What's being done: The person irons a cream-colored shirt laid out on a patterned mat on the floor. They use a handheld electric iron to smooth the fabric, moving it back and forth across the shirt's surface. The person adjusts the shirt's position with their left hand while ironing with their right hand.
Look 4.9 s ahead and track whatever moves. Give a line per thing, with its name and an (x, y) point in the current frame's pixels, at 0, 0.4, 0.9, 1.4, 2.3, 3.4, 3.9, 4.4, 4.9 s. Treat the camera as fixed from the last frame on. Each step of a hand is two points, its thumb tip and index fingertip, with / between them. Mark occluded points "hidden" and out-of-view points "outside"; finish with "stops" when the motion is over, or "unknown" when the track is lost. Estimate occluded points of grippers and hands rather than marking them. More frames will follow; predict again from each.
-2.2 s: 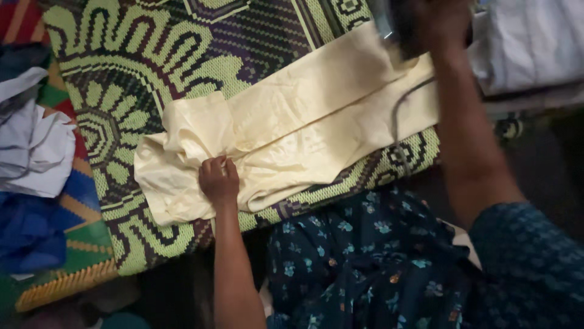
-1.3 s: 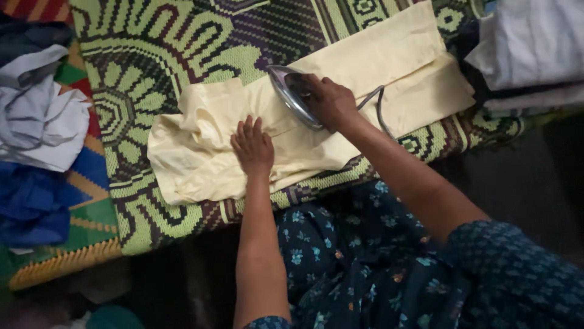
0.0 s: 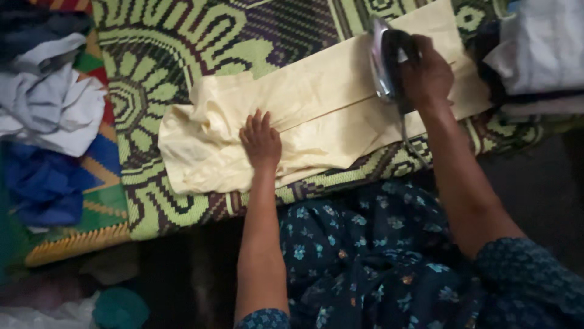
electric iron: (394, 64) (367, 74) (366, 76) (353, 74) (356, 70) (282, 97) (297, 92) (333, 101) (318, 84)
cream-colored shirt: (319, 114) (322, 106) (323, 109) (320, 108) (320, 105) (320, 106) (321, 103) (316, 103) (313, 104)
left hand: (273, 130)/(267, 114) (265, 96)/(254, 85) (251, 76)/(249, 74) (325, 122)/(321, 108) (265, 112)/(270, 121) (266, 134)/(271, 141) (267, 137)/(272, 143) (267, 141)/(264, 140) (266, 141)/(266, 142)
right hand: (406, 61)/(417, 38) (381, 74)/(386, 52) (379, 77)/(385, 54) (364, 71)/(368, 51) (366, 69)/(371, 49) (293, 92)/(294, 73) (307, 89)/(302, 73) (342, 101)/(342, 81) (329, 83)/(329, 64)

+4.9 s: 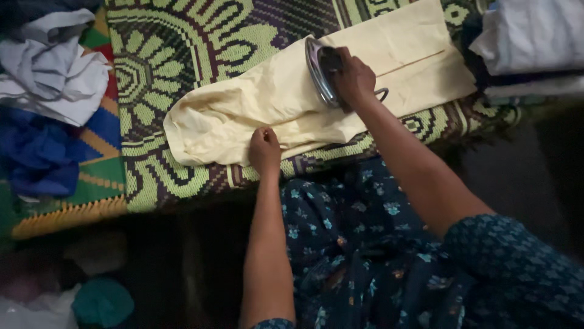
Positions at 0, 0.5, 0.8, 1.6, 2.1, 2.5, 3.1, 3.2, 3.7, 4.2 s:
electric iron: (326, 73) (325, 58) (332, 87) (274, 92) (271, 100) (281, 87) (308, 88) (306, 84) (324, 53) (345, 76)
left hand: (270, 128)/(268, 130) (270, 127)/(268, 128) (268, 129)/(264, 129) (270, 132)/(267, 135) (270, 133)/(267, 134) (268, 134)/(267, 136) (268, 133)/(266, 136) (269, 134)/(267, 137) (268, 134)/(266, 136) (248, 128)/(248, 128)
right hand: (337, 72)/(338, 53) (330, 52)/(334, 32) (341, 83)/(342, 65) (279, 87)/(279, 69) (281, 98)/(273, 78) (292, 84)/(287, 65) (319, 88)/(316, 69) (319, 82)/(317, 62) (327, 46)/(334, 24) (356, 72)/(356, 53)

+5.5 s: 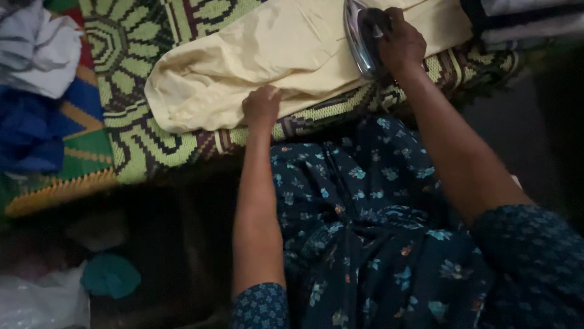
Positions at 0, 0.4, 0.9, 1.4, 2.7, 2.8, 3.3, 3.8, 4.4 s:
electric iron: (369, 38) (374, 37) (404, 20) (423, 6) (411, 0) stops
cream-colored shirt: (306, 57) (304, 57) (314, 52) (315, 43) (310, 38) (308, 39) (313, 36) (303, 46) (301, 40)
left hand: (279, 90)/(271, 89) (273, 81)/(269, 84) (293, 87)/(285, 98) (291, 96)/(285, 94) (274, 96)/(270, 92) (273, 96)/(269, 93) (271, 93)/(267, 89) (244, 73)/(239, 68) (250, 77)/(233, 59)
right hand: (383, 35)/(388, 13) (390, 38)/(397, 12) (427, 19)/outside (412, 18)/outside (335, 60)/(341, 39) (330, 51)/(329, 36) (318, 18)/(318, 11) (297, 28)/(302, 12) (313, 39)/(308, 29)

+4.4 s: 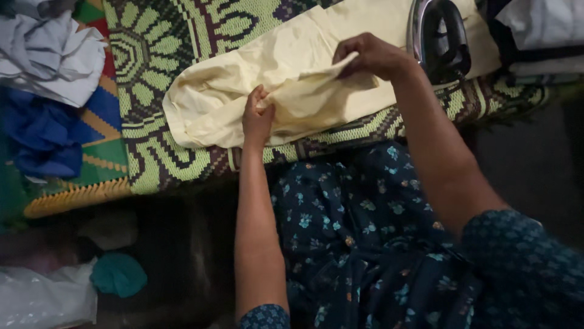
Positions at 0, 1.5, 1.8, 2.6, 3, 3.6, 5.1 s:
electric iron: (439, 38) (325, 92) (330, 89) (305, 75) (355, 76) (365, 47) (446, 29)
left hand: (272, 104)/(258, 86) (281, 92)/(271, 90) (274, 95)/(271, 98) (258, 124)/(256, 124) (267, 121)/(258, 120) (266, 122)/(256, 119) (284, 108)/(271, 103)
right hand: (339, 74)/(334, 64) (336, 91)/(338, 65) (338, 94)/(341, 67) (316, 69)/(310, 50) (369, 72)/(368, 52) (377, 39)/(379, 23) (434, 16)/(461, 1)

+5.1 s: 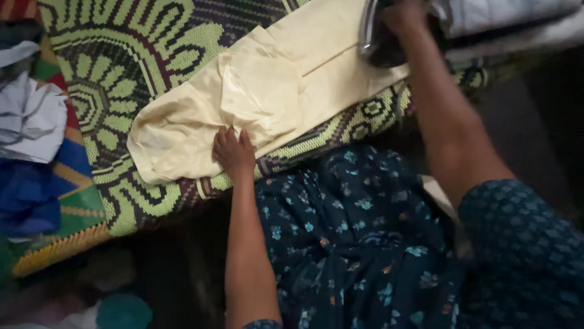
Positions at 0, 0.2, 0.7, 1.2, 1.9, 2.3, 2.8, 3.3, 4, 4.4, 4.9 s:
electric iron: (385, 29) (349, 58) (344, 82) (389, 51) (384, 62) (374, 70) (341, 65) (318, 69) (316, 61) (322, 40) (292, 62)
left hand: (244, 132)/(232, 129) (245, 131)/(235, 128) (258, 126)/(238, 121) (260, 129)/(240, 125) (261, 128)/(241, 125) (261, 129)/(242, 127) (261, 130)/(241, 128) (261, 133)/(242, 130) (273, 112)/(253, 95) (272, 115)/(254, 99) (272, 114)/(253, 100)
right hand: (372, 20)/(393, 1) (342, 50)/(364, 33) (331, 60)/(344, 62) (383, 24)/(394, 29) (381, 40)/(393, 50) (364, 47)/(370, 51) (332, 62)/(345, 57) (308, 62)/(320, 60) (305, 51)/(312, 46) (312, 28)/(316, 27) (285, 59)/(291, 53)

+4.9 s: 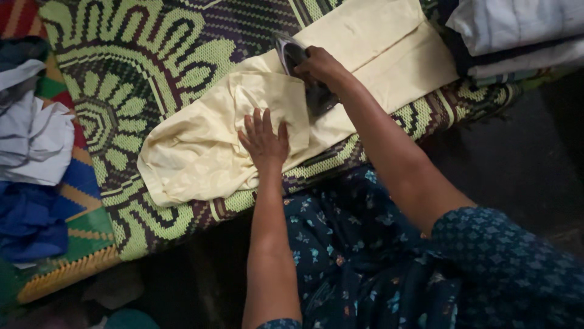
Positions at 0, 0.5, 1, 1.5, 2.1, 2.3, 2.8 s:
electric iron: (304, 73) (349, 52) (369, 63) (365, 44) (324, 70) (321, 67) (333, 81)
right hand: (298, 70)/(303, 65) (344, 43)/(352, 34) (369, 55)/(377, 47) (363, 37)/(369, 30) (325, 66)/(322, 49) (319, 62)/(316, 47) (331, 77)/(330, 55)

